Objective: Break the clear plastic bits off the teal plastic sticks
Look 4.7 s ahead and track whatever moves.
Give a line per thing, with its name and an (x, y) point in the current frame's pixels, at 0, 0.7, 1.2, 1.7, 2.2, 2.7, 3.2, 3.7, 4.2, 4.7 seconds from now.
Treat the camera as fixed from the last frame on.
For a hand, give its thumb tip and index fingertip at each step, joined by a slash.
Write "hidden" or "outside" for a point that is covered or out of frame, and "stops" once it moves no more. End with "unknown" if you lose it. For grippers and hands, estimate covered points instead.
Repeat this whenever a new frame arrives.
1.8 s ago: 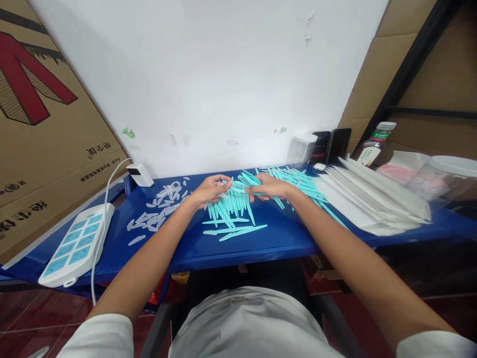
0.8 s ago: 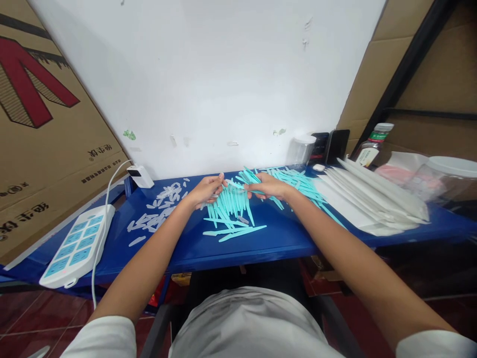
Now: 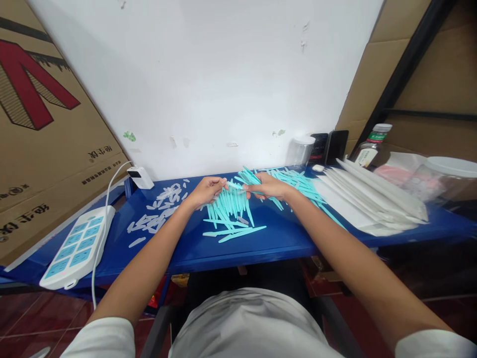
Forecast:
bunch of teal plastic sticks: (249, 179) (258, 169) (257, 170) (256, 173) (250, 180) stops
left hand: (228, 179)/(227, 191) (244, 203)/(238, 208) (246, 221)/(243, 220) (237, 197)/(235, 198) (225, 183)/(222, 181) (225, 186)/(227, 182) (223, 179)/(223, 173) (231, 183)/(230, 185) (231, 181)/(234, 183) (234, 185)/(234, 192)
right hand: (243, 191)/(250, 196) (248, 176)/(254, 180) (247, 177)/(253, 182) (245, 179)/(252, 184) (245, 188)/(246, 194) (246, 191)/(255, 194) (247, 190)/(254, 198) (245, 191)/(248, 190) (245, 190)/(248, 193) (244, 192)/(246, 194)

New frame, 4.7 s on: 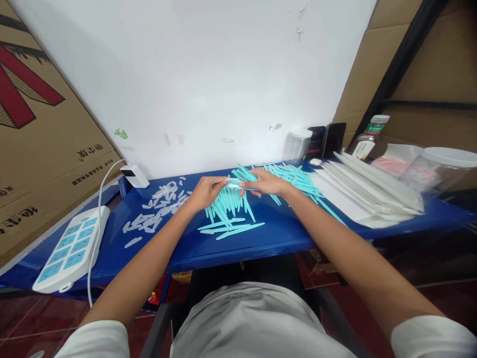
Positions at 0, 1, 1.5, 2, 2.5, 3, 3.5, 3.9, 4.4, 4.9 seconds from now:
bunch of teal plastic sticks: (246, 176) (245, 175) (248, 174) (260, 164) (256, 169) (243, 182) (251, 171) (252, 171) (252, 175) (258, 168)
left hand: (230, 182)/(230, 189) (230, 178)/(229, 189) (225, 175)/(227, 183) (217, 169)/(223, 175) (212, 175)/(216, 179) (217, 179)/(218, 181) (234, 187)/(227, 193) (251, 209)/(236, 214) (245, 209)/(237, 210) (243, 201)/(237, 206)
right hand: (241, 188)/(243, 191) (238, 184)/(241, 190) (240, 183)/(247, 188) (254, 173)/(260, 179) (252, 176)/(257, 178) (241, 189)/(243, 189) (246, 177)/(247, 179) (249, 179)/(250, 181) (250, 184)/(252, 186) (251, 178)/(255, 181)

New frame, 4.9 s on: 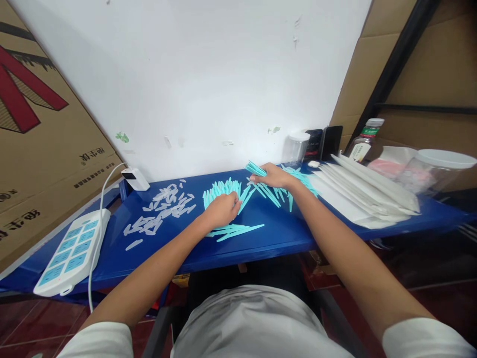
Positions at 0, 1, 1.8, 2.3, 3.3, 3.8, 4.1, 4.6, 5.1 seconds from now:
bunch of teal plastic sticks: (257, 170) (256, 173) (257, 170) (239, 186) (252, 172) (254, 167) (253, 168) (257, 162) (254, 164)
left hand: (243, 203)/(237, 208) (243, 202)/(238, 207) (227, 191)/(224, 194) (225, 194)/(221, 197) (222, 231)/(222, 228) (232, 210)/(224, 210) (230, 199)/(225, 200) (229, 196)/(224, 198) (228, 195)/(224, 196)
right hand: (251, 180)/(254, 184) (250, 187)/(247, 184) (252, 183)/(250, 183) (236, 202)/(237, 200) (246, 185)/(241, 181) (249, 179)/(245, 177) (249, 179)/(244, 179) (240, 174)/(244, 172) (239, 178)/(242, 175)

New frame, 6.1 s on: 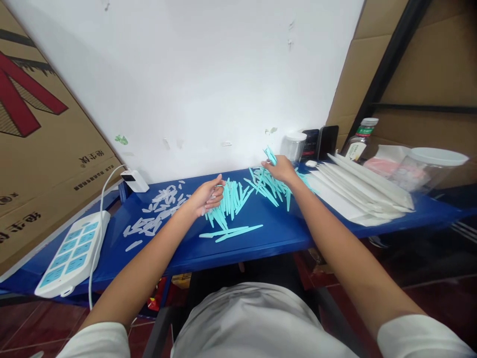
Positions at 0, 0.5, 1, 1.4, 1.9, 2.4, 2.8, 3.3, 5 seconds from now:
bunch of teal plastic sticks: (271, 157) (226, 192) (221, 194) (234, 213) (236, 176) (243, 171) (243, 173) (244, 172) (247, 170)
small clear plastic cap: hidden hidden hidden (235, 248) (226, 185) (229, 183) (224, 176) (221, 174) hidden
left hand: (223, 175)/(226, 185) (207, 181)/(211, 182) (221, 182)/(217, 185) (208, 177)/(207, 181) (220, 172)/(221, 184) (233, 182)/(233, 190) (225, 176)/(223, 181) (221, 175)/(220, 180) (224, 182)/(223, 188)
right hand: (262, 163)/(266, 166) (218, 207)/(224, 197) (212, 207)/(210, 194) (241, 245)/(233, 232) (226, 194)/(227, 196) (233, 183)/(230, 184) (237, 176)/(242, 180) (236, 175)/(243, 183) (238, 177)/(245, 176)

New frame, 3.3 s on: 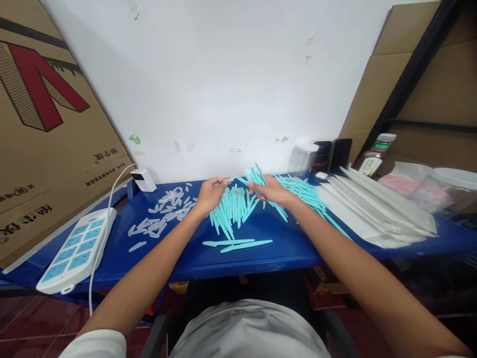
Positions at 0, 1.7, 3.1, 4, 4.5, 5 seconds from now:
left hand: (231, 181)/(229, 186) (234, 188)/(231, 194) (219, 189)/(221, 187) (243, 222)/(239, 227) (236, 188)/(234, 191) (227, 181)/(229, 187)

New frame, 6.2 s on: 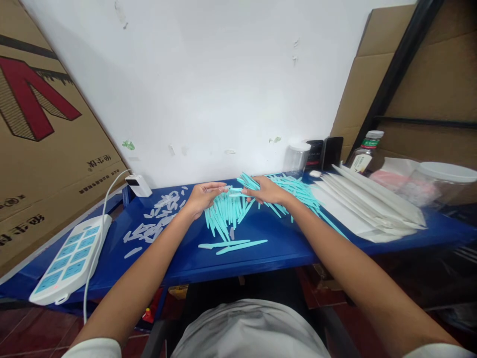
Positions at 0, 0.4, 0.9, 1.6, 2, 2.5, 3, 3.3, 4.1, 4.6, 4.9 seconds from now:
small clear plastic cap: (232, 233) (232, 233) (232, 233) (232, 233) (232, 233) (232, 232) (228, 193) hidden hidden hidden hidden
left hand: (227, 189)/(227, 186) (232, 195)/(231, 192) (232, 192)/(230, 198) (239, 216)/(217, 218) (239, 224)/(237, 227) (239, 236)/(234, 231) (232, 194)/(230, 204) (219, 185)/(222, 190) (228, 193)/(225, 198) (228, 194)/(226, 201) (223, 193)/(224, 191)

